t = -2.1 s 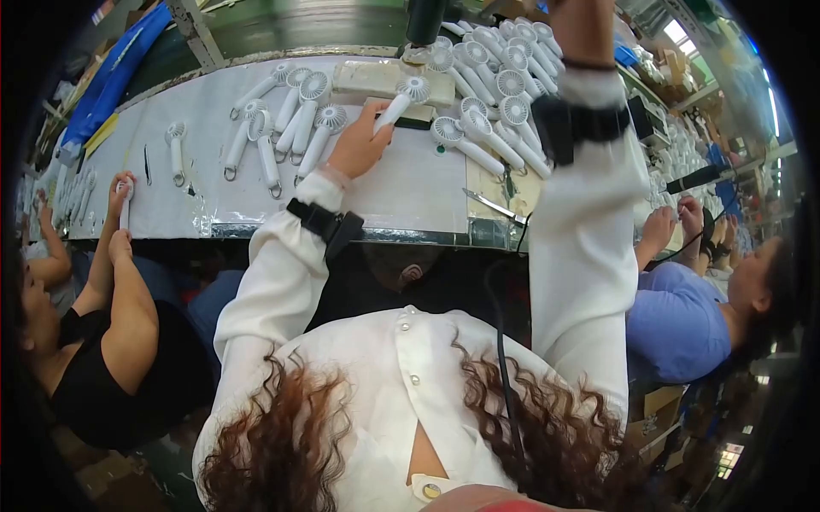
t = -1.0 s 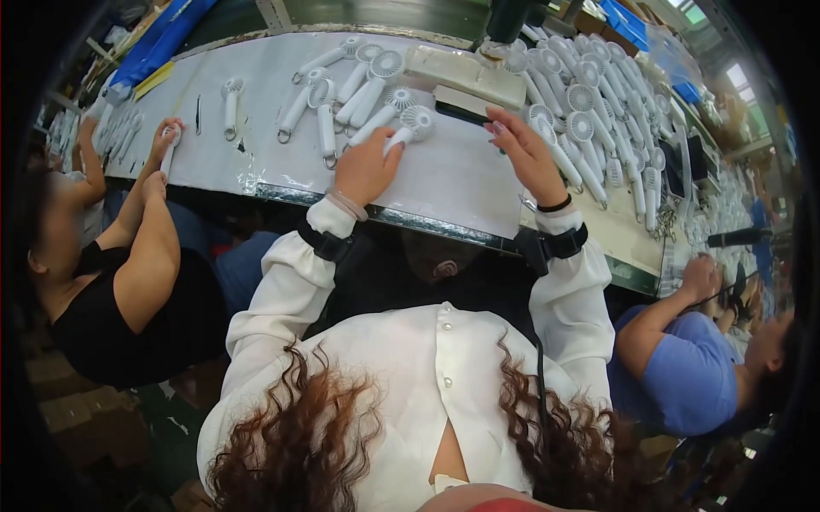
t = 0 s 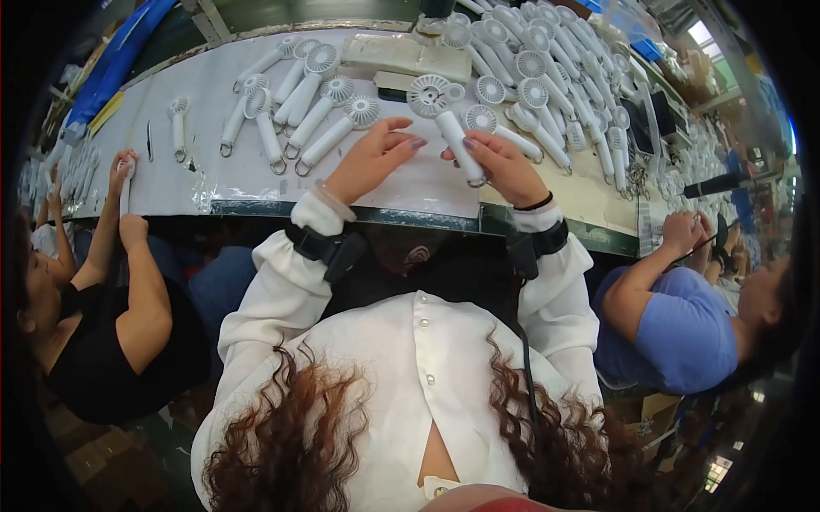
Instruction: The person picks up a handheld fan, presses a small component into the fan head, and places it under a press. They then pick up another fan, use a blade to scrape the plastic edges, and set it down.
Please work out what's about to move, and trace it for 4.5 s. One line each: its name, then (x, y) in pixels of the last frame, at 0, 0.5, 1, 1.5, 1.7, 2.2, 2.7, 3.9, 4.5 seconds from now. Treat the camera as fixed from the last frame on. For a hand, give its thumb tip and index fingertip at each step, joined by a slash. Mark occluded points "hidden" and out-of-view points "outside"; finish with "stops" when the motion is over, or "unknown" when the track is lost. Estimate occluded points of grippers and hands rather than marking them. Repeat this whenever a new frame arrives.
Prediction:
white handheld fan: (448, 125) (396, 138) (391, 138) (393, 137) (395, 142) (383, 157) (369, 176) (375, 172) (379, 175)
left hand: (408, 143)/(410, 133) (400, 125)/(409, 113) (410, 131)/(409, 115) (411, 134)/(409, 117) (413, 136)/(413, 119) (409, 140)/(410, 130) (415, 144)/(418, 144) (415, 143)/(414, 140) (414, 144)/(417, 146)
right hand: (468, 145)/(449, 137) (433, 128)/(443, 104) (430, 133)/(439, 110) (434, 132)/(438, 108) (440, 131)/(442, 109) (438, 142)/(431, 124) (439, 141)/(429, 128) stops

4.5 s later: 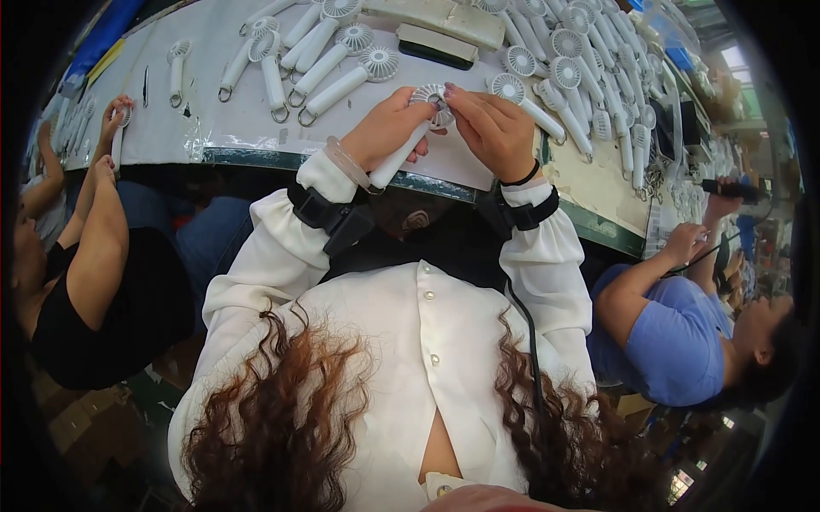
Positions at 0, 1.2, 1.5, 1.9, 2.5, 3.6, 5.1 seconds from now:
left hand: (433, 105)/(435, 108) (432, 105)/(438, 109) (423, 106)/(436, 108) (425, 107)/(438, 103) (427, 106)/(438, 103) (428, 110)/(431, 98) (420, 96)/(431, 102)
right hand: (462, 108)/(454, 95) (460, 110)/(455, 98) (463, 111)/(451, 100) (458, 114)/(445, 99) (459, 113)/(438, 99) (445, 109)/(439, 94) (445, 107)/(439, 87)

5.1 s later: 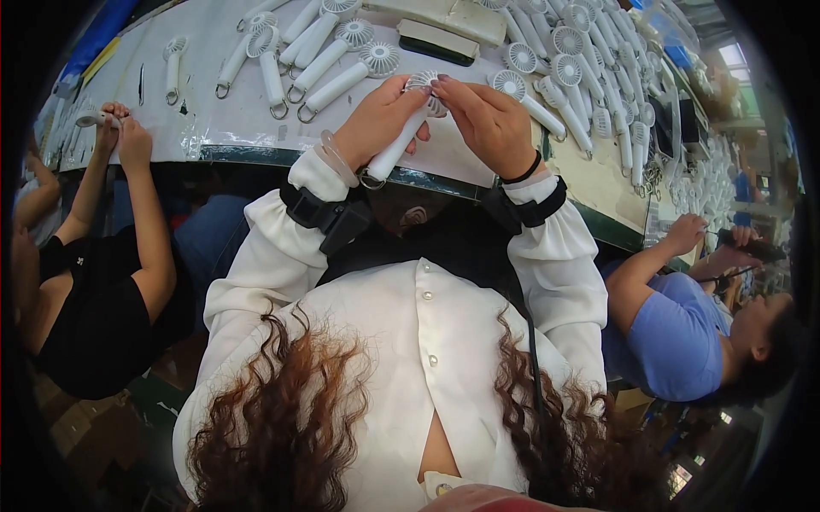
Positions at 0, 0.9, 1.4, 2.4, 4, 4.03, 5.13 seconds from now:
white handheld fan: (405, 128) (410, 129) (415, 127) (414, 129) (418, 138) stops
left hand: (422, 91)/(432, 98) (422, 96)/(434, 97) (430, 97)/(428, 86) (429, 88)/(430, 94) (433, 92)/(438, 113) stops
right hand: (448, 103)/(442, 83) (449, 106)/(441, 87) (452, 101)/(449, 83) (455, 101)/(464, 70) (461, 109)/(450, 67) (461, 110)/(450, 68) (458, 111)/(445, 74)

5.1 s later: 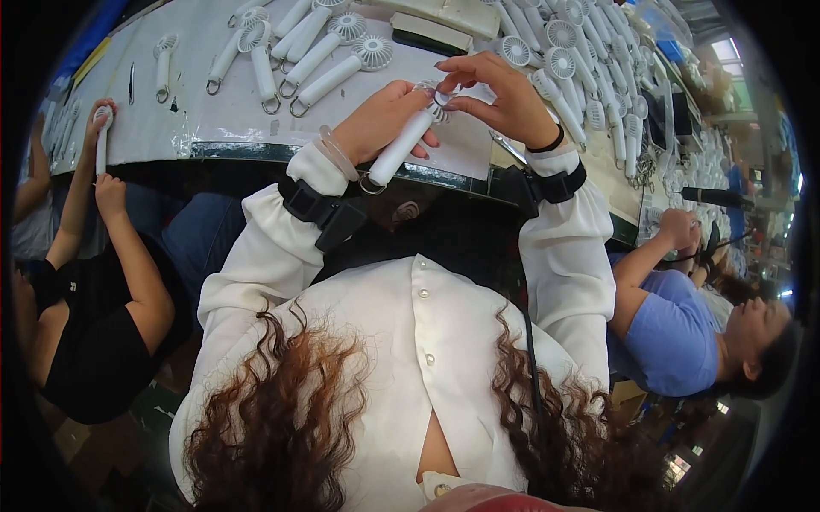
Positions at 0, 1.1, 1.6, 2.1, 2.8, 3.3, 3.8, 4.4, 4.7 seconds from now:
white handheld fan: (411, 132) (411, 134) (411, 133) (412, 134) (412, 132) (413, 127) (422, 115) stops
left hand: (427, 88)/(432, 104) (430, 90)/(434, 107) (429, 95)/(434, 104) (427, 97)/(433, 107) (435, 102)/(432, 106) (439, 98)/(431, 97) (443, 98)/(434, 90) stops
right hand: (451, 105)/(439, 67) (454, 107)/(441, 69) (455, 108)/(441, 72) (453, 110)/(441, 77) (452, 111)/(440, 79) (454, 109)/(450, 62) (457, 95)/(457, 54) (458, 95)/(465, 61) (458, 95)/(461, 65)

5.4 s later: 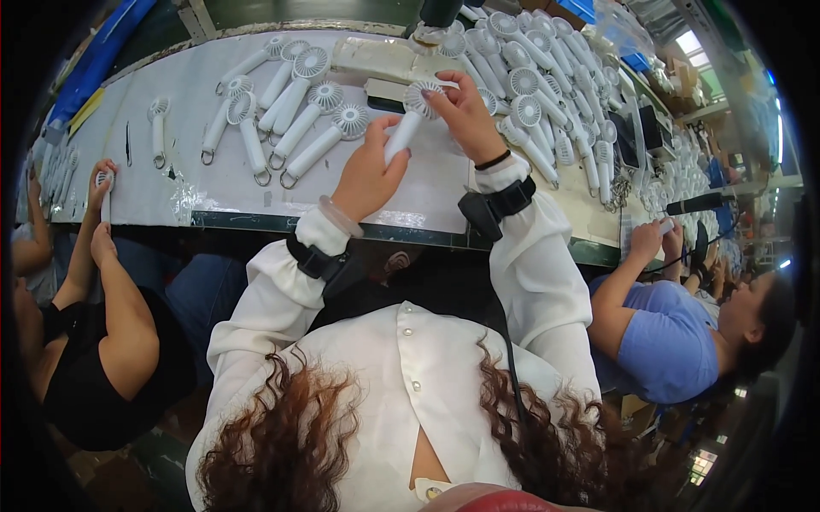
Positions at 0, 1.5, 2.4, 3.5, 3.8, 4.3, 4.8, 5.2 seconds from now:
white handheld fan: (409, 123) (416, 73) (421, 96) (427, 164) (393, 162) (376, 155) (376, 156) (357, 164)
white handheld fan: (509, 151) (509, 151) (509, 151) (509, 151) (509, 151) (509, 151) (510, 143) (485, 142)
left hand: (408, 157)/(400, 127) (414, 98)/(408, 80) (415, 124)/(408, 102) (417, 185)/(412, 159) (374, 179)/(380, 150) (348, 171)/(355, 146) (359, 165)/(355, 138) (418, 154)/(417, 137)
right hand: (428, 94)/(435, 78) outside unknown

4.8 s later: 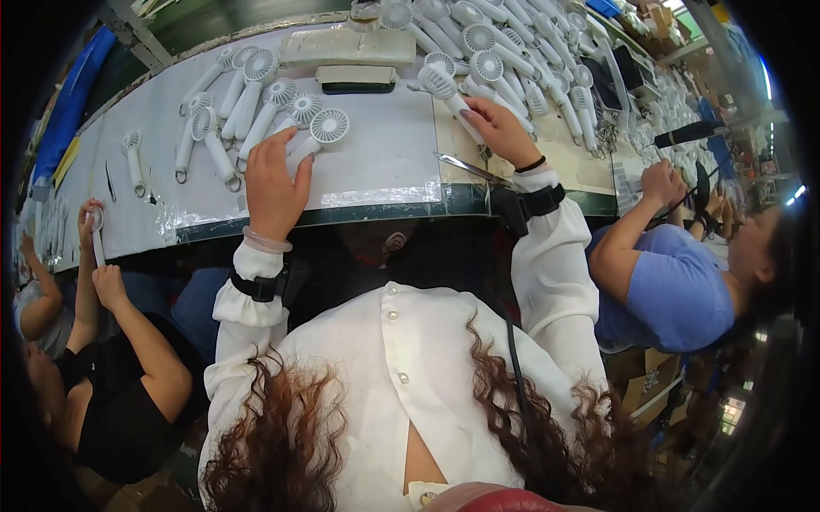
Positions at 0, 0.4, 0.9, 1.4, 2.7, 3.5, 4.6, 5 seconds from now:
white handheld fan: (309, 146) (288, 158) stops
white handheld fan: (455, 104) (418, 107) (365, 142) (369, 160) (361, 136) (353, 170) stops
left hand: (306, 158)/(296, 131) (361, 134)/(360, 118) (375, 125)/(384, 125) (385, 139)/(392, 140) (384, 134)/(367, 138) (378, 137)/(381, 147) (359, 134)/(380, 150) (358, 135)/(377, 151)
right hand: (462, 116)/(457, 106) (441, 111)/(413, 113) (424, 119)/(416, 112) (396, 105)/(384, 93) (410, 132)/(402, 111) (401, 133)/(388, 118) (397, 134)/(375, 128) (402, 133)/(374, 128)

